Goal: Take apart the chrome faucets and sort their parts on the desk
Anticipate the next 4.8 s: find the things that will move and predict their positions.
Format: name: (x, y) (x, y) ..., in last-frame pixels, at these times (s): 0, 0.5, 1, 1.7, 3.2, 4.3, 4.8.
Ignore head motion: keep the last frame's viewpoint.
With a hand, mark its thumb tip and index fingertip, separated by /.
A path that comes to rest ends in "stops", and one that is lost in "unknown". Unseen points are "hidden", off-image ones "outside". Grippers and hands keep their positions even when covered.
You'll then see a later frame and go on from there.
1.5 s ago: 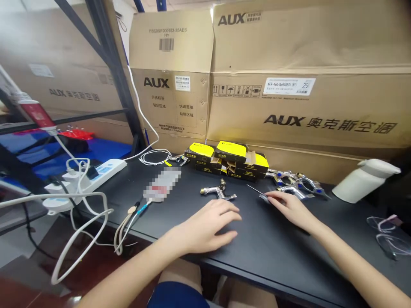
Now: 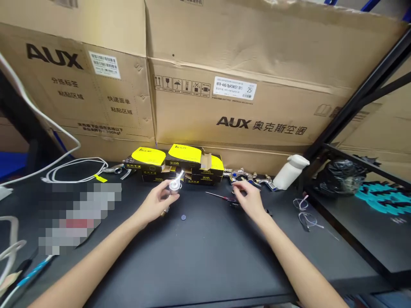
chrome faucet body: (170, 193) (175, 198) (179, 201) (188, 206) (172, 190) (172, 194) (156, 183)
chrome faucet handle with cartridge: (176, 182) (174, 181) (177, 183) (183, 193) (161, 176) (163, 179) (145, 172)
small metal faucet nozzle: (186, 194) (193, 192) (198, 204) (206, 202) (188, 180) (195, 189) (184, 190)
left hand: (180, 196)/(180, 186) (181, 193)/(184, 185) (183, 193)/(186, 192) (192, 208)/(189, 202) (172, 185)/(169, 183) (174, 186)/(174, 184) (157, 177)/(161, 176)
right hand: (234, 189)/(231, 188) (242, 188)/(241, 186) (243, 185)/(243, 183) (206, 192)/(203, 210) (193, 220)/(186, 220) (196, 194)/(194, 195) (182, 195)/(180, 188)

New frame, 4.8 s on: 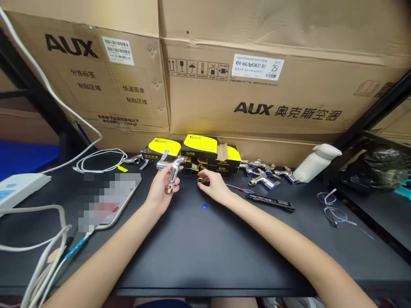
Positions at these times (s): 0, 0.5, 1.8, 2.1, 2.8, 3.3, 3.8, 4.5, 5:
chrome faucet body: (174, 172) (192, 170) (195, 180) (194, 186) (194, 180) (184, 173) (174, 179) (175, 178) hidden
chrome faucet handle with cartridge: (163, 161) (204, 175) (206, 181) (207, 182) (208, 181) (226, 180) (235, 195) stops
left hand: (175, 166)/(178, 166) (192, 182)/(199, 171) (202, 186)/(204, 175) (202, 186)/(203, 176) (203, 187)/(202, 174) (188, 181)/(182, 160) (172, 187)/(169, 186) (175, 178)/(177, 170) (186, 179)/(189, 177)
right hand: (198, 184)/(196, 178) (205, 175)/(203, 174) (210, 185)/(207, 185) (211, 176)/(216, 158) (208, 188)/(204, 180) (224, 182)/(223, 179) (235, 195)/(239, 193) (249, 186)/(249, 185) (257, 198)/(259, 193)

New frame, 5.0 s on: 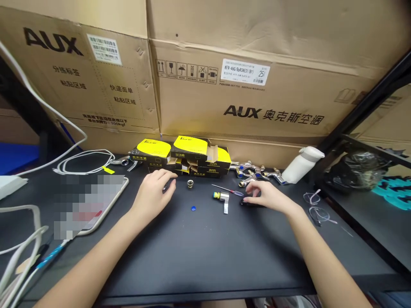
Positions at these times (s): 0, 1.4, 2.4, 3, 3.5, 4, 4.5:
chrome faucet handle with cartridge: (223, 198) (223, 192) hidden (220, 184) stops
chrome faucet body: (246, 181) (246, 181) (218, 193) (209, 193) (210, 237) (209, 200) (212, 193)
chrome faucet handle with cartridge: (261, 186) (261, 186) (234, 197) (225, 205) (221, 263) (204, 222) (197, 200)
small metal faucet nozzle: hidden hidden hidden hidden (226, 224) (225, 205) (217, 209)
black utility knife: (260, 203) (277, 205) stops
small red and blue screwdriver: (229, 190) (235, 192) hidden hidden (236, 196) stops
left hand: (174, 182)/(177, 180) (220, 193)/(216, 187) (215, 194)/(220, 193) (217, 200)/(216, 202) (221, 221)/(216, 240) (214, 204)/(210, 186) (217, 198)/(214, 188)
right hand: (246, 200)/(247, 195) (236, 196)/(235, 197) (234, 201)/(231, 196) (229, 190)/(218, 216) (221, 214)/(223, 221) (226, 196)/(226, 204) (216, 211)/(216, 211)

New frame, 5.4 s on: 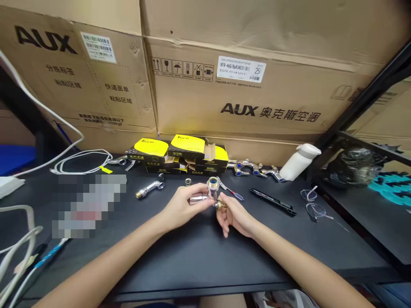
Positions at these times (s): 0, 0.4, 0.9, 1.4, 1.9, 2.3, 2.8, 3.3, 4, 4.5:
chrome faucet body: (213, 194) (220, 203) (207, 190) (207, 189) (169, 163) (163, 158) (193, 185) (202, 182) (199, 187) (198, 191)
chrome faucet handle with cartridge: (197, 199) (206, 207) (191, 202) (191, 197) (168, 181) (174, 173) (212, 192) (216, 194) stops
small metal faucet nozzle: (222, 205) (222, 205) (222, 205) (215, 207) (209, 197) (196, 181) hidden hidden hidden hidden
left hand: (213, 202)/(216, 195) (216, 213)/(221, 207) (209, 190)/(210, 190) (208, 191)/(208, 190) (169, 159)/(174, 166) (169, 162)/(171, 162) (205, 190)/(199, 179) (207, 190)/(207, 188) (206, 185)/(203, 191) (208, 187)/(205, 192)
right hand: (219, 194)/(214, 209) (219, 198)/(225, 217) (215, 213)/(216, 204) (215, 204)/(212, 207) (209, 202)/(207, 195) (195, 186)/(190, 177) (209, 191)/(201, 194) (220, 184)/(210, 197) (210, 204)/(213, 194) (208, 204)/(214, 185)

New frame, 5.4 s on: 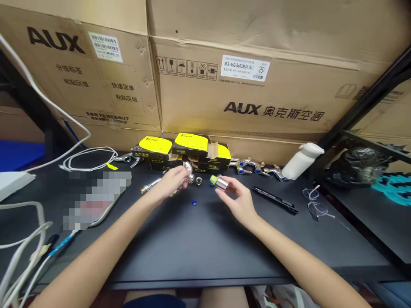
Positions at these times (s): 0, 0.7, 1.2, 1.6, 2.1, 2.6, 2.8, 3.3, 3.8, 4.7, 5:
chrome faucet body: (186, 172) (164, 175) (161, 189) stops
chrome faucet handle with cartridge: (220, 182) (219, 184) (211, 188) (205, 179) (210, 189) (212, 190) (213, 190) (212, 193) (199, 180) (184, 170) (182, 170)
small blue cap: hidden hidden hidden (206, 176) (209, 189) (211, 193) (212, 192) (213, 193) (213, 217) stops
black utility knife: (275, 200) (275, 200) (275, 200) (274, 199) (237, 202) (233, 207) (234, 206) (235, 210) (238, 211) (269, 199) (269, 199)
left hand: (191, 172)/(188, 181) (177, 182)/(170, 187) (214, 190)/(218, 187) (203, 178)/(206, 178) (207, 182)/(211, 184) (208, 184)/(213, 185) (209, 185)/(214, 186) (210, 187)/(212, 189) (199, 176)/(199, 176) (181, 164)/(183, 168) (180, 164)/(181, 168)
right hand: (218, 191)/(219, 178) (219, 187)/(221, 180) (214, 196)/(212, 181) (263, 194)/(267, 191) (227, 201)/(225, 187) (223, 208)/(217, 190) (222, 207)/(217, 190) (221, 206)/(218, 190) (222, 202)/(220, 193) (240, 190)/(240, 185) (213, 222)/(211, 218)

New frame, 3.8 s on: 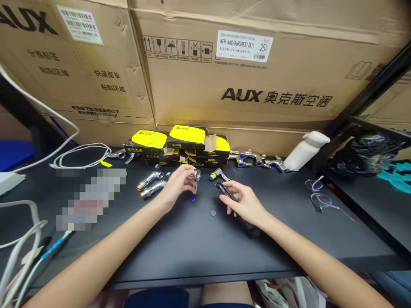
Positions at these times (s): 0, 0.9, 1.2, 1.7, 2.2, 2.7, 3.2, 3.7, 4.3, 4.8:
chrome faucet handle with cartridge: (195, 176) (177, 166) (175, 166) (178, 168) (207, 188) (222, 180) (230, 188) (230, 188) (230, 188) hidden
small blue cap: (213, 213) (213, 213) (212, 213) (197, 199) (197, 199) (197, 200) (197, 200) (197, 200) (197, 200) hidden
chrome faucet with blue cap: (241, 158) (241, 158) (241, 158) (241, 158) (241, 158) (241, 158) (242, 157) (251, 141) (190, 175) (202, 179)
black utility knife: (238, 208) (272, 195) stops
left hand: (196, 171)/(196, 172) (175, 159)/(178, 163) (174, 159)/(177, 164) (178, 160)/(182, 165) (213, 189)/(210, 184) (203, 178)/(202, 179) (201, 177)/(200, 177) (202, 176)/(201, 176) (198, 170)/(202, 172) (203, 184)/(206, 183)
right hand: (221, 198)/(219, 188) (241, 184)/(240, 179) (213, 219)/(210, 215) (203, 202)/(198, 205) (212, 193)/(211, 186) (225, 180)/(232, 188) (249, 161)/(241, 154) (261, 148)/(260, 146) (246, 170)/(249, 166) (224, 174)/(217, 200)

